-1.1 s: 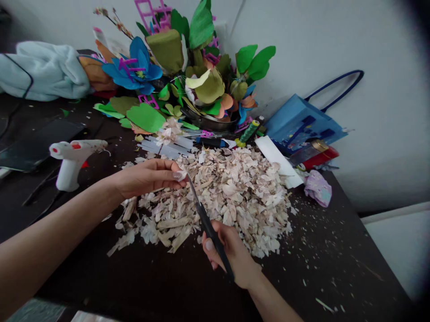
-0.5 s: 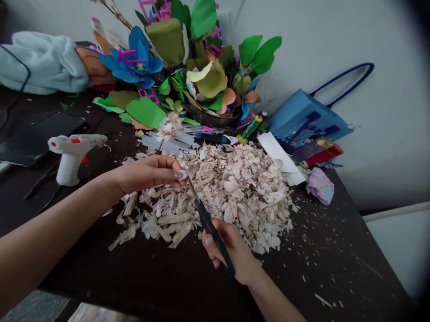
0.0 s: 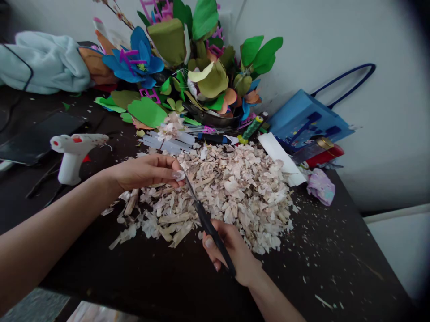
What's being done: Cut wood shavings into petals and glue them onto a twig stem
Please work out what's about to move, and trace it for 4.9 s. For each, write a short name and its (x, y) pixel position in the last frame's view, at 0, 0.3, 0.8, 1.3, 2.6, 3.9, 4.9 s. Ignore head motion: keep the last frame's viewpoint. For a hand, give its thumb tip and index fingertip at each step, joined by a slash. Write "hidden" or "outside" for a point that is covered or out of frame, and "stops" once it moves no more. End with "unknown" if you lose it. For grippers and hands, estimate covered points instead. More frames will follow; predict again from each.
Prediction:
black-handled scissors: (205, 219) (208, 215) (218, 197) (216, 199) hidden hidden hidden
small wood shaving petal: (181, 175) (180, 172) (180, 162) (186, 167) (195, 175) (199, 180) (199, 178)
left hand: (182, 180)/(180, 177) (181, 177)/(178, 176) (181, 162)/(176, 163) (187, 171)/(183, 171) (193, 173)/(192, 179) (197, 178)/(196, 185) (200, 178)/(195, 187)
right hand: (200, 238)/(209, 246) (202, 232)/(214, 240) (221, 213)/(225, 215) (221, 210)/(224, 213) (194, 176)/(201, 185) (202, 177)/(205, 184) (206, 171)/(205, 183)

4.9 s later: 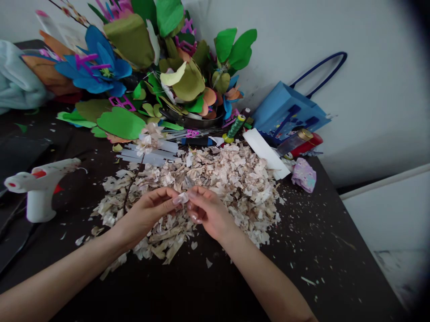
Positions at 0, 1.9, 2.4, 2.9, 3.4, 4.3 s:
white hot glue gun: (42, 184) (42, 184) (42, 184) (41, 182) (21, 190) hidden
small wood shaving petal: (183, 198) (193, 191) (185, 194) (160, 192) (139, 183) (136, 173)
left hand: (183, 198)/(180, 205) (196, 251)/(197, 251) unknown
right hand: (188, 191)/(190, 201) (193, 187)/(199, 193) (184, 190)/(192, 196) (161, 188)/(171, 193) (139, 180)/(149, 184) (137, 172)/(147, 176)

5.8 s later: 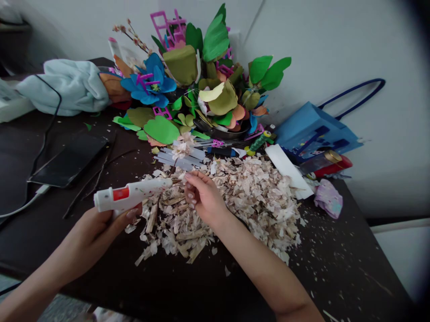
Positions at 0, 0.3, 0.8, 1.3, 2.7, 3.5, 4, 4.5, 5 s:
white hot glue gun: (129, 196) (128, 194) (131, 195) (131, 199) (133, 202) (132, 200) (106, 173) (109, 176) (109, 176)
small wood shaving petal: (183, 177) (183, 177) (184, 178) (185, 179) (186, 180) (184, 184) (192, 186) (212, 189) (237, 183)
left hand: (134, 215)/(138, 211) (135, 212)/(138, 211) (136, 214)/(138, 212) (137, 216)/(141, 213) (137, 219)/(143, 212) (137, 215)/(138, 215) (117, 182)/(106, 190) (115, 186)/(87, 163) (173, 184)/(169, 194)
right hand: (185, 176)/(191, 181) (185, 176)/(192, 182) (186, 178)/(192, 184) (187, 177)/(193, 184) (188, 179)/(194, 186) (186, 181)/(192, 188) (196, 183)/(199, 188) (215, 187)/(218, 193) (239, 182)/(242, 191)

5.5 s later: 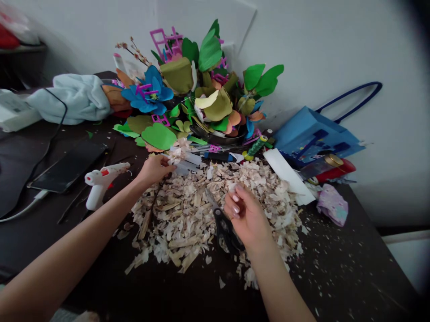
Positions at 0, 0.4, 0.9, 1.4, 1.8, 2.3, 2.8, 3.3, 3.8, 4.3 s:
small wood shaving petal: (232, 188) (231, 187) (212, 184) (204, 182) (202, 182) (200, 183) (198, 184) (198, 183) (198, 182) hidden
twig with wood shaving flower: (179, 152) (187, 157) (198, 178) (194, 183) stops
left hand: (178, 168)/(170, 167) (177, 172)/(173, 171) (178, 190)/(180, 192) (180, 194)/(182, 195) (180, 195)/(183, 195) (178, 196)/(182, 195) stops
right hand: (235, 185)/(239, 196) (234, 185)/(236, 194) (213, 183)/(211, 188) (209, 181)/(208, 189) (208, 182)/(207, 191) (205, 182)/(205, 191) (202, 183)/(202, 191) (203, 183)/(204, 193) (201, 182)/(205, 194) (199, 175)/(203, 190)

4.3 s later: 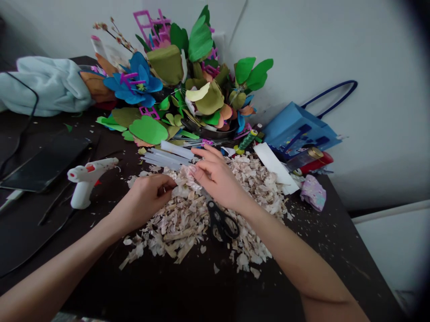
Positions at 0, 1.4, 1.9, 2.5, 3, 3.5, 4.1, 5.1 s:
twig with wood shaving flower: (185, 177) (167, 154) (169, 149) (172, 147) (172, 147) (172, 146) stops
left hand: (170, 190)/(175, 191) (162, 169)/(159, 170) (166, 164)/(162, 166) (169, 161)/(164, 164) (168, 161)/(164, 163) stops

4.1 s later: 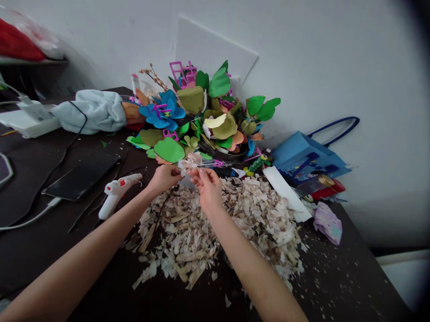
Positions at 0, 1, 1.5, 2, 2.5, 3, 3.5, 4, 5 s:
left hand: (183, 178)/(181, 179) (183, 177)/(180, 178) (186, 174)/(180, 174) (186, 174)/(177, 178) (188, 172)/(182, 176) (189, 174)/(185, 176) (194, 206)/(192, 202) (198, 221)/(197, 217) (184, 223)/(165, 235)
right hand: (199, 168)/(200, 172) (179, 232)/(179, 241) (180, 255)/(179, 263) (172, 260)/(167, 266) (178, 252)/(176, 257) (190, 243)/(187, 251) (209, 212)/(207, 218) (206, 215)/(203, 221) (214, 216)/(200, 217)

